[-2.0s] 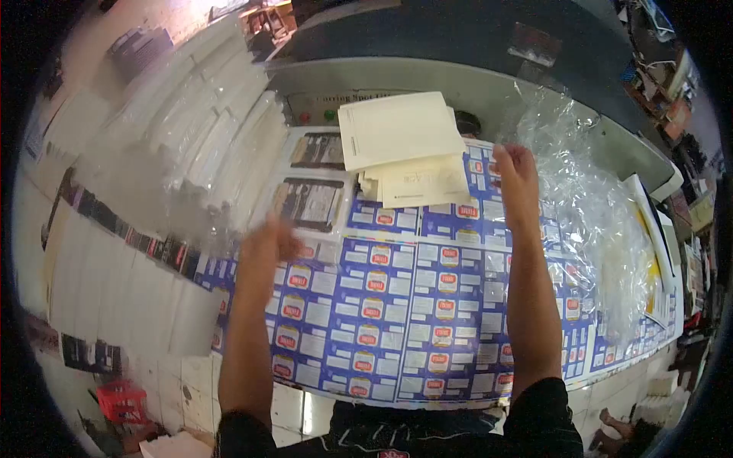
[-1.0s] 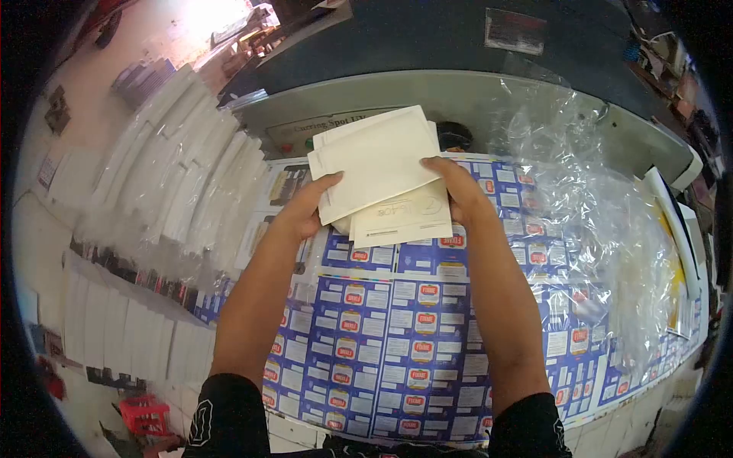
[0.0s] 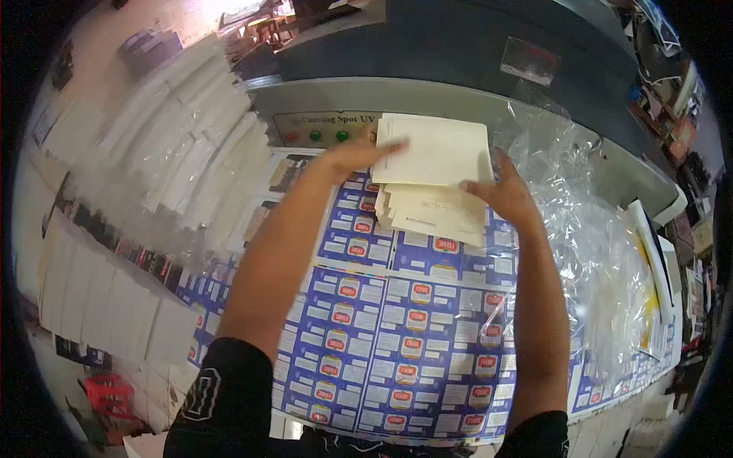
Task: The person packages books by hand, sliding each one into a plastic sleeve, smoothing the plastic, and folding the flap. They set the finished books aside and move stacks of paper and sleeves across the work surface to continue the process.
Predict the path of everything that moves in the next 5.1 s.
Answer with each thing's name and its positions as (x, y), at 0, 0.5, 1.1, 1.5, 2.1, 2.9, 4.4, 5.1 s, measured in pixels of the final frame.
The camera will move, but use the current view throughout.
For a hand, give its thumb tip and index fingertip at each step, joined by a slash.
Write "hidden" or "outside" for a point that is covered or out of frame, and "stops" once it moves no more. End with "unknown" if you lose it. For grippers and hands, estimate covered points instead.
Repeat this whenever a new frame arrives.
tan coverless book: hidden hidden (48, 262) (48, 262) hidden hidden (56, 270) (491, 454)
clear plastic sleeve: (490, 315) (490, 315) (490, 315) (492, 330) (495, 352) (450, 416) (414, 386) (458, 406)
left hand: (401, 143)/(378, 126) (379, 187)/(388, 123) (315, 247)/(297, 214) (109, 328)/(66, 277) (388, 421)/(389, 392) (367, 358)/(358, 333) (68, 342)/(47, 317) outside/(459, 435)
right hand: (472, 177)/(501, 148) (470, 196)/(482, 140) (470, 401)/(482, 369) (501, 397)/(510, 385) (441, 379)/(483, 351) (453, 452)/(445, 452) (444, 423)/(469, 374) outside/(509, 450)

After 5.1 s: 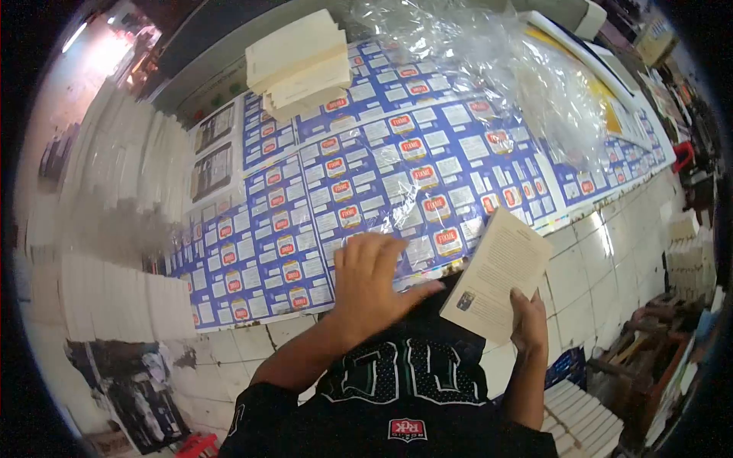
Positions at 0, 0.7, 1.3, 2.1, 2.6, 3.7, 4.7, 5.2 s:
tan coverless book: (497, 276) (459, 286) (515, 308) (460, 299) (447, 259) (440, 256) (424, 255) (359, 327)
clear plastic sleeve: (384, 200) (387, 208) (393, 212) (396, 197) (381, 217) (384, 211) (376, 224) (346, 252)
left hand: (432, 277)/(408, 236) (400, 259)/(395, 249) (465, 330)/(469, 304) (408, 260)/(404, 248) (376, 286)/(370, 263) (371, 296)/(359, 274) (379, 309)/(367, 287) (314, 320)/(315, 307)
right hand: (517, 289)/(519, 269) (479, 295)/(484, 266) (568, 313)/(571, 279) (478, 305)/(477, 273) (470, 266)/(472, 248) (459, 262)/(468, 252) (447, 264)/(454, 252) (427, 295)/(424, 281)

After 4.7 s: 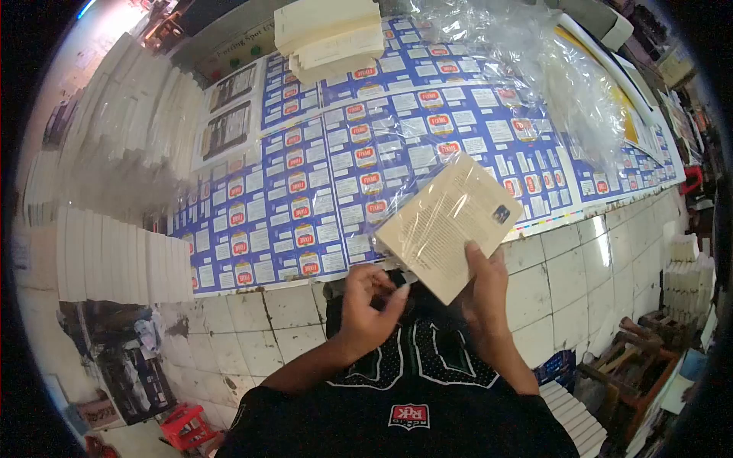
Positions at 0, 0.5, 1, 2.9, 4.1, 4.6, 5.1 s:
tan coverless book: (449, 228) (375, 299) (375, 291) (362, 111) stops
white book with photo cover: hidden hidden hidden (507, 245) (440, 266) (438, 262) (435, 255)
clear plastic sleeve: (407, 189) (369, 216) (365, 210) (380, 183) (378, 180) (379, 173) (377, 172)
left hand: (396, 281)/(386, 256) (324, 289)/(325, 276) (333, 304)/(338, 292) (429, 303)/(436, 278) (348, 248)/(332, 223) (345, 224)/(351, 234) (354, 238)/(356, 237)
right hand: (470, 240)/(475, 230) (447, 270)/(443, 256) (420, 291)/(421, 270) (507, 287)/(521, 260) (465, 272)/(459, 257) (470, 263)/(460, 251) (459, 261)/(460, 246)

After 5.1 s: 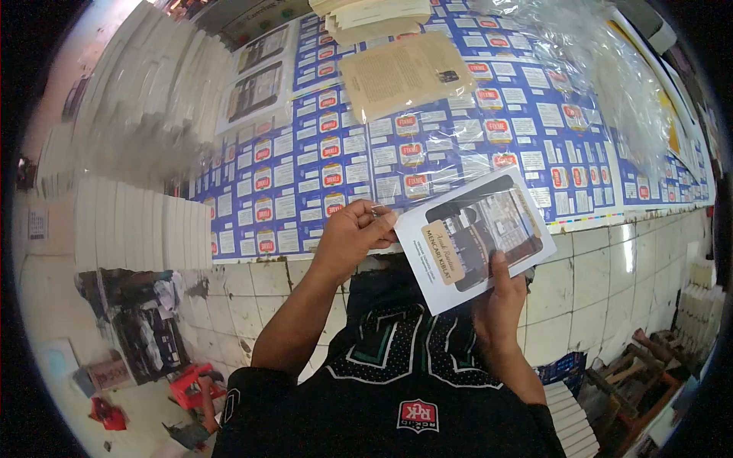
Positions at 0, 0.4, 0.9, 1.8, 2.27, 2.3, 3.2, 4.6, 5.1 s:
tan coverless book: (405, 76) (405, 76) (405, 76) (405, 76) (368, 112) (366, 116) (336, 188) (261, 46) (261, 46)
white book with photo cover: (474, 240) (453, 211) (434, 195) (418, 161) (377, 202) (374, 207) (340, 284) (250, 90) (250, 90)
clear plastic sleeve: (421, 143) (429, 145) (418, 135) (411, 128) (376, 178) (375, 184) (341, 256) (253, 78) (253, 78)
clear plastic sleeve: hidden hidden hidden hidden hidden hidden hidden (487, 106) (456, 103)
left hand: (390, 212)/(391, 212) (392, 213)/(395, 205) (396, 262)/(358, 207) (367, 206)/(350, 194) (309, 263)/(315, 251) (310, 272)/(316, 259) (333, 339)/(345, 331) (403, 192)/(389, 154) (390, 130)/(364, 108)
right hand: (500, 250)/(500, 233) (460, 246)/(458, 231) (488, 242)/(511, 177) (486, 194)/(498, 166) (466, 272)/(470, 231) (463, 277)/(468, 238) (393, 202)/(377, 201) (446, 198)/(472, 150) (494, 69)/(514, 64)

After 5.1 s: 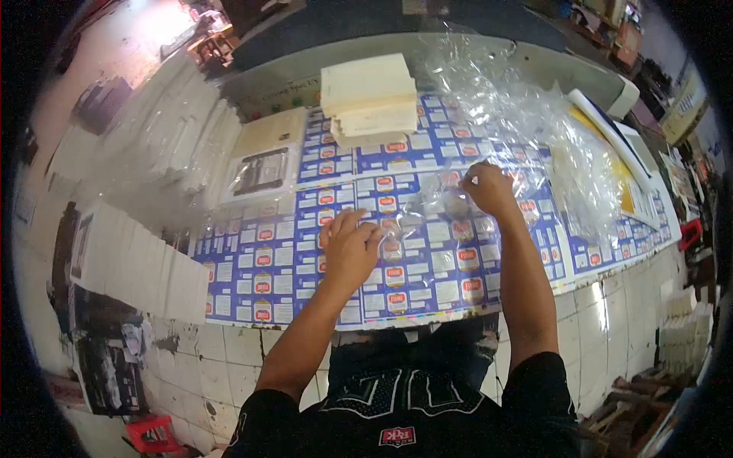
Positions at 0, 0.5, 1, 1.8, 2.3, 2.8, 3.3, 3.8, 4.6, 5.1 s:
white book with photo cover: (84, 238) (84, 238) (84, 238) (84, 238) (84, 238) (84, 238) (84, 238) (84, 238) (469, 313) (480, 342)
clear plastic sleeve: (429, 212) (392, 217) (394, 225) (424, 232) (414, 237) (415, 234) (405, 250) (371, 250) (371, 250) (396, 253)
left hand: (378, 231)/(359, 211) (308, 178)/(316, 185) (324, 208)/(320, 220) (356, 185)/(344, 177) (391, 247)/(393, 248) (398, 267)/(397, 260) (344, 240)/(335, 224) (212, 193)/(173, 165) (419, 371)/(439, 351) (387, 281)/(387, 272)
right hand: (462, 181)/(478, 174) (478, 172)/(475, 175) (469, 221)/(471, 223) (479, 246)/(480, 256) (432, 268)/(432, 279) (437, 278)/(429, 312) (448, 288)/(427, 300) (435, 340)/(433, 343) (499, 324)/(497, 305) (500, 351)/(501, 329)

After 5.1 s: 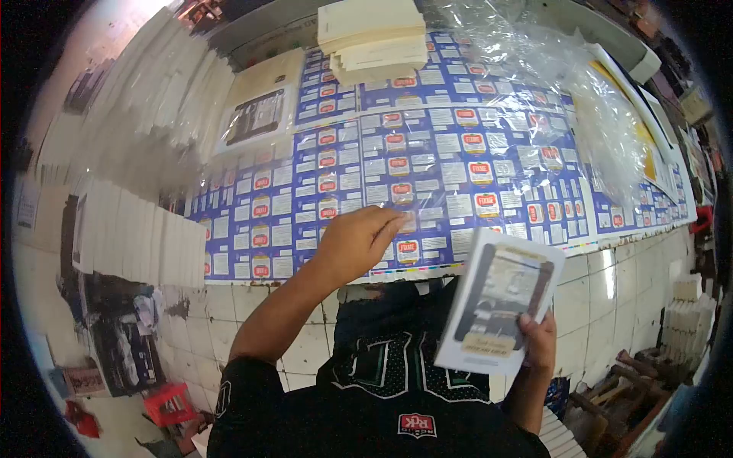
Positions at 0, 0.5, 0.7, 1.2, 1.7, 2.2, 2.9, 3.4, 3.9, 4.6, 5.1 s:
white book with photo cover: (500, 302) (460, 307) (483, 309) (453, 306) (494, 303) (471, 288) (449, 287) (434, 295) (445, 280) (445, 263) (448, 247)
clear plastic sleeve: (407, 195) (406, 193) (409, 195) (410, 197) (409, 194) (407, 186) (407, 184) (409, 186) (410, 186) (376, 185) (399, 194)
left hand: (396, 228)/(397, 218) (411, 224)/(410, 217) (415, 241)/(414, 236) (422, 235)/(417, 230) (422, 245)/(414, 239) (402, 200)/(402, 196) (401, 242)/(407, 217) (404, 242)/(400, 231) (403, 248)/(404, 232) (373, 273)/(368, 253) (388, 289)/(379, 263)
right hand: (521, 314)/(522, 287) (482, 316)/(485, 285) (506, 319)/(508, 286) (486, 314)/(483, 284) (521, 313)/(520, 280) (497, 291)/(495, 269) (481, 290)/(477, 269) (466, 299)/(465, 280) (477, 289)/(478, 271) (476, 266)/(482, 249) (470, 260)/(471, 242)

